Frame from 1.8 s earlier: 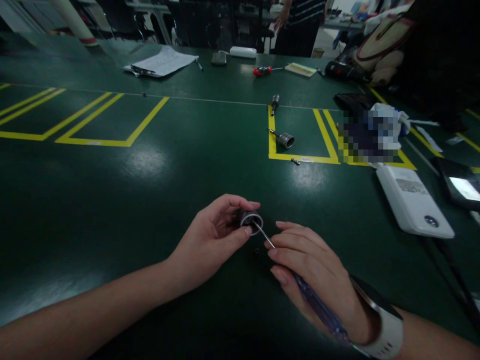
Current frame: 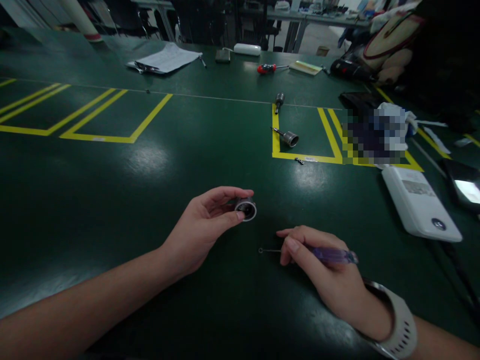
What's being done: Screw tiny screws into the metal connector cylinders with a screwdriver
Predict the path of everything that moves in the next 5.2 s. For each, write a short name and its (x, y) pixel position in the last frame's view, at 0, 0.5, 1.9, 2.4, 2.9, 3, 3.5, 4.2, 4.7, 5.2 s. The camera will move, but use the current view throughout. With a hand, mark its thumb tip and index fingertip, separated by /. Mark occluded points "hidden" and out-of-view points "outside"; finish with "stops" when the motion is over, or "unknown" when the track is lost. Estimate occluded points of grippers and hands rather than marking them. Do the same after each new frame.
purple-handled screwdriver: (313, 254) (318, 299) (297, 279) (290, 285) (295, 331) (298, 317) (306, 302) (295, 297) (294, 296) (290, 299)
metal connector cylinder: (245, 209) (250, 211) (248, 211) (248, 211) (249, 213) (250, 214) (249, 216) (251, 221) stops
left hand: (250, 213)/(251, 196) (254, 220)/(255, 196) (252, 221)/(253, 197) (251, 221)/(253, 198) (252, 224)/(255, 199) (252, 223)/(255, 199) (253, 224)/(256, 200) (255, 229)/(259, 215) (255, 228)/(261, 215) (253, 227)/(258, 219)
right hand: (288, 242)/(288, 267) (294, 275)/(276, 276) (272, 272)/(266, 283) (268, 281)/(261, 289) (264, 297)/(263, 311) (270, 286)/(266, 300) (281, 277)/(270, 274) (273, 274)/(262, 270) stops

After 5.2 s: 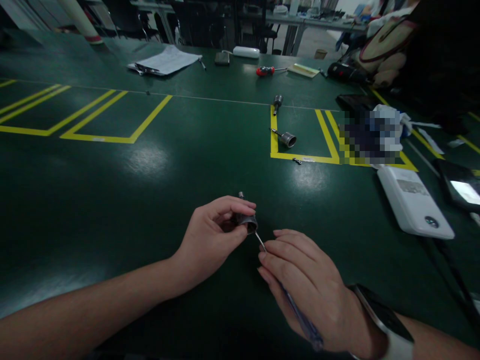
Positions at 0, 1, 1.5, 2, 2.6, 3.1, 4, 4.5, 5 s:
purple-handled screwdriver: (287, 293) (274, 186) (271, 195) (258, 193) stops
metal connector cylinder: (247, 221) (224, 166) (227, 180) stops
left hand: (251, 225)/(256, 217) (242, 173)/(231, 166) (244, 180)/(231, 184) (243, 181)/(231, 186) (242, 182)/(231, 187) (238, 180)/(232, 185) (241, 180)/(232, 186) (240, 177)/(231, 183) (243, 181)/(232, 185)
right hand: (268, 270)/(257, 264) (269, 181)/(252, 186) (257, 191)/(244, 194) (259, 186)/(247, 192) (262, 185)/(251, 190) (258, 188)/(248, 194) (262, 185)/(251, 191) (260, 188)/(248, 192) (264, 182)/(255, 189)

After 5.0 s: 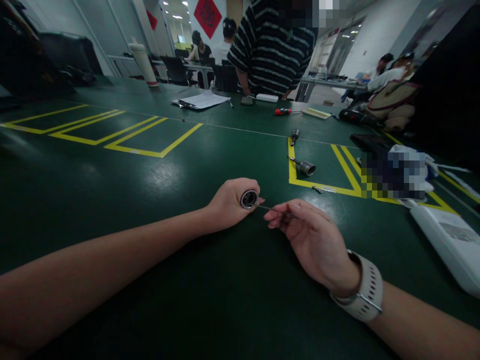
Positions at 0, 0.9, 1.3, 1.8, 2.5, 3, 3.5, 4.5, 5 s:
purple-handled screwdriver: (285, 213) (287, 215) (288, 216) (291, 216) (294, 219) (292, 217) (295, 220) (300, 220) (291, 219)
right hand: (290, 203)/(281, 209) (287, 203)/(277, 208) (289, 203)/(279, 209) (290, 205)/(283, 212) (292, 206)/(284, 218) (288, 204)/(279, 213) (292, 205)/(283, 217) (295, 206)/(286, 220) (278, 213)/(266, 217)

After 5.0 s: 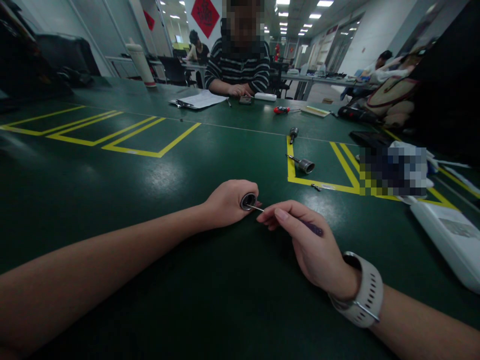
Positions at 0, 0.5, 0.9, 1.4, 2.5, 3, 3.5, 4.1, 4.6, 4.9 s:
purple-handled screwdriver: (289, 218) (284, 212) (288, 217) (282, 211) (294, 218) (288, 217) (288, 214) (284, 211) stops
left hand: (259, 204)/(250, 206) (253, 202)/(249, 207) (249, 202)/(249, 205) (251, 203)/(249, 206) (246, 201)/(247, 205) (248, 199)/(247, 203) (249, 200)/(248, 204) stops
right hand: (276, 212)/(263, 216) (281, 202)/(271, 210) (277, 209)/(265, 214) (281, 201)/(272, 208) (285, 203)/(278, 218) (273, 210)/(263, 215) (277, 208)/(265, 211) (284, 199)/(274, 207) (279, 201)/(270, 208) (283, 199)/(274, 206)

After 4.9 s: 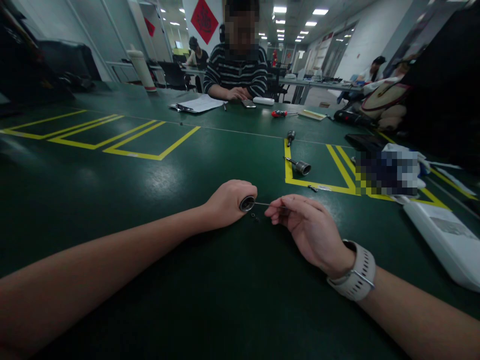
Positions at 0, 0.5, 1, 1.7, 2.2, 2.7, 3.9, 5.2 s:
purple-handled screwdriver: (285, 209) (287, 211) (292, 214) (296, 203) (291, 203) (286, 204) (311, 185) hidden
metal connector cylinder: (247, 203) (249, 206) (248, 205) (251, 206) (254, 216) hidden hidden hidden
left hand: (250, 203)/(248, 208) (249, 201)/(248, 208) (248, 202)/(248, 207) (268, 218)/(264, 201) (269, 234)/(265, 213) (264, 219)/(263, 216) (284, 165)/(282, 166) (278, 152)/(278, 155)
right hand: (283, 198)/(274, 204) (283, 200)/(278, 208) (286, 203)/(281, 214) (291, 194)/(285, 197) (277, 200)/(275, 196) (272, 202)/(269, 201) (298, 177)/(289, 174) unknown

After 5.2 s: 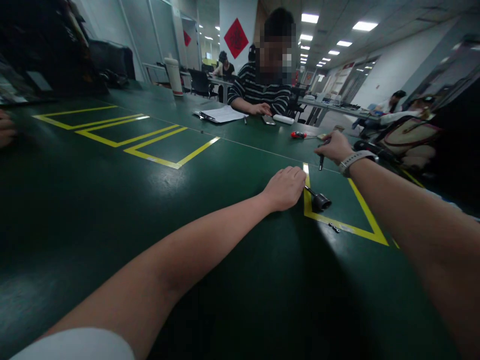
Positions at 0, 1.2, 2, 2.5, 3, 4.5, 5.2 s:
purple-handled screwdriver: hidden (338, 333) (332, 310) (322, 244) (355, 212) (432, 223) (323, 289)
metal connector cylinder: hidden (243, 258) (255, 269) (263, 281) (268, 283) hidden (401, 252)
metal connector cylinder: (321, 202) (321, 202) (321, 202) (321, 202) (322, 201) (380, 205) (272, 259)
left hand: (304, 182)/(303, 184) (269, 275)/(258, 261) (280, 298)/(267, 270) (281, 315)/(269, 280) (285, 317)/(273, 280) (385, 227)/(381, 215) (277, 282)/(288, 261)

